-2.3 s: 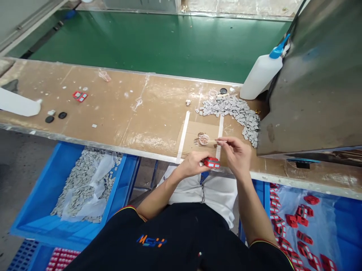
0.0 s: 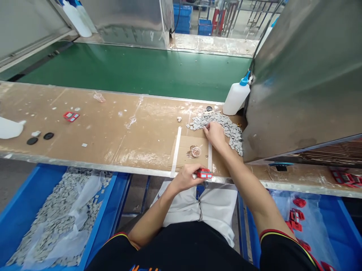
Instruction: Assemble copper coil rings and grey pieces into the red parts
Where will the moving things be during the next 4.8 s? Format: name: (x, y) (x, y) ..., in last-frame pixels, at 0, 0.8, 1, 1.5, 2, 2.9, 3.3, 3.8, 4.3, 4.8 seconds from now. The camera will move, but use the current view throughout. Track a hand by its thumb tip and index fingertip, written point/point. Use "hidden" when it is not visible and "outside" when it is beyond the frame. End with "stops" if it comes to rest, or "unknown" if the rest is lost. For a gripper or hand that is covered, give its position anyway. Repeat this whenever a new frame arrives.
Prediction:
small grey plastic piece: hidden hidden (214, 147) (215, 170) (208, 172) (207, 171) (207, 175) (207, 171) stops
right hand: (205, 127)/(205, 129) (220, 152)/(215, 153) (215, 149)/(211, 148) (217, 170)/(213, 168) (209, 171)/(209, 175) (207, 175)/(207, 169) (205, 176)/(207, 167) (205, 175)/(205, 168) (208, 174)/(208, 167) (209, 173)/(208, 174)

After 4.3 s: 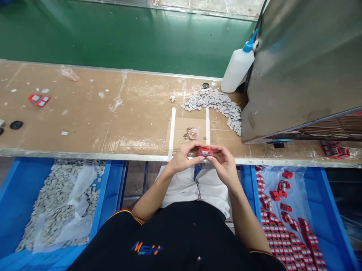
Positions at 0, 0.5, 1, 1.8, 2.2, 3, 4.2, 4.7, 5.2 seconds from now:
red toy car body: (205, 151) (203, 153) (202, 152) (209, 158) (327, 164) hidden hidden hidden hidden
thin wooden glue stick: (197, 130) (197, 130) (197, 130) (197, 130) (197, 130) (197, 130) (198, 130) (213, 134) (213, 148)
right hand: (207, 155)/(207, 148) (208, 154)/(207, 155) (208, 154)/(208, 157) (216, 164)/(216, 167) (326, 168)/(315, 171) (331, 113)/(336, 111) (199, 128)/(196, 130) (220, 131)/(218, 132) (216, 147)/(213, 147)

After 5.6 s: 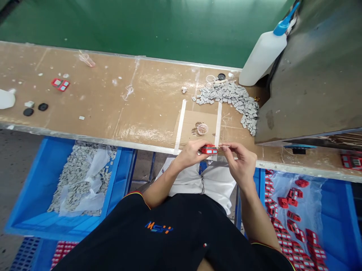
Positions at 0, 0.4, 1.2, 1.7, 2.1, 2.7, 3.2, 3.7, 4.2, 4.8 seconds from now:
red toy car body: (209, 150) (209, 150) (209, 149) (208, 150) (210, 152) (211, 155) (210, 157) (209, 157) (209, 154) (212, 153)
thin wooden glue stick: (221, 147) (219, 147) (207, 127) stops
small grey plastic piece: hidden hidden hidden (223, 119) (231, 145) (222, 152) (216, 154) (214, 154) stops
left hand: (212, 153)/(211, 148) (211, 153)/(212, 148) (211, 155)/(212, 148) (211, 156)/(212, 149) (210, 156)/(217, 143) (211, 159)/(212, 152) (211, 161)/(212, 154) (211, 160)/(211, 155) (211, 157)/(211, 152) (209, 155)/(209, 154)
right hand: (222, 146)/(219, 147) (222, 148)/(219, 148) (212, 107)/(210, 105) (223, 121)/(225, 122) (228, 148)/(227, 142) (222, 153)/(219, 152) (216, 154)/(215, 154) (215, 154)/(214, 158) (214, 156)/(212, 155) (211, 158)/(211, 150)

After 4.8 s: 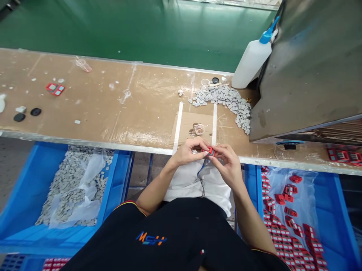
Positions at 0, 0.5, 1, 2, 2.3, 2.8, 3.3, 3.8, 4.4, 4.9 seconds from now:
red toy car body: (210, 151) (215, 149) (209, 151) (319, 165) hidden hidden hidden hidden hidden hidden
red toy car body: hidden hidden hidden hidden hidden hidden hidden (209, 157) (201, 147) (202, 147)
thin wooden glue stick: (204, 127) (204, 127) (204, 127) (204, 127) (204, 127) (204, 127) (204, 127) (204, 127) (206, 125) (214, 139)
left hand: (207, 154)/(207, 153) (211, 156)/(215, 145) (211, 157)/(214, 148) (210, 157)/(212, 149) (213, 152)/(210, 147) (214, 150)/(210, 146) (217, 162)/(221, 160) (211, 158)/(214, 151) (203, 153)/(204, 147) (205, 150)/(204, 146)
right hand: (210, 156)/(209, 148) (216, 154)/(216, 146) (214, 154)/(213, 155) (319, 169)/(311, 170) (338, 154)/(329, 153) (332, 114)/(338, 103) unknown

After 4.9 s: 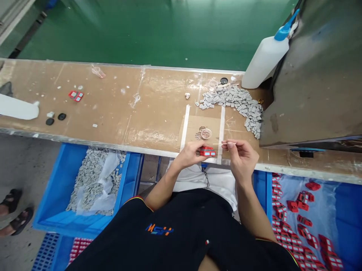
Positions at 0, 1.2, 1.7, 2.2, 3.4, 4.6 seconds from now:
red toy car body: (208, 152) (207, 152) (206, 152) (206, 152) (206, 155) (227, 165)
thin wooden glue stick: (221, 145) (220, 147) (212, 134) stops
small grey plastic piece: hidden hidden hidden hidden (210, 151) (227, 167)
left hand: (211, 155)/(210, 151) (210, 155)/(209, 151) (210, 155)/(210, 150) (210, 156)/(210, 151) (207, 158)/(209, 153) (224, 165)/(225, 164)
right hand: (228, 140)/(225, 141) (223, 144)/(220, 146) (212, 123)/(211, 122) (216, 107)/(211, 109) (211, 151)/(210, 156) (222, 168)/(223, 156)

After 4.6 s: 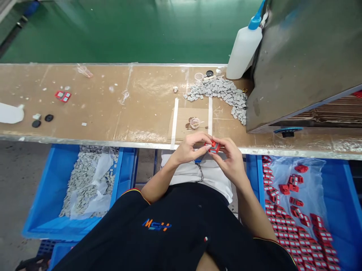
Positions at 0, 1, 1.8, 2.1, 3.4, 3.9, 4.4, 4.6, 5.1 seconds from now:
red toy car body: hidden hidden hidden hidden hidden (228, 149) (193, 137) stops
left hand: (211, 148)/(212, 147) (207, 152)/(206, 153) (215, 152)/(217, 142) (217, 156)/(220, 145) (216, 145)/(217, 146) (223, 158)/(226, 141) (198, 142)/(198, 132) (196, 142)/(197, 137) (199, 140)/(198, 136)
right hand: (210, 152)/(210, 140) (207, 154)/(205, 146) (220, 149)/(219, 145) (219, 152)/(221, 155) outside (227, 153)/(228, 152) (201, 123)/(200, 120) (198, 119)/(196, 122) (209, 120)/(208, 122)

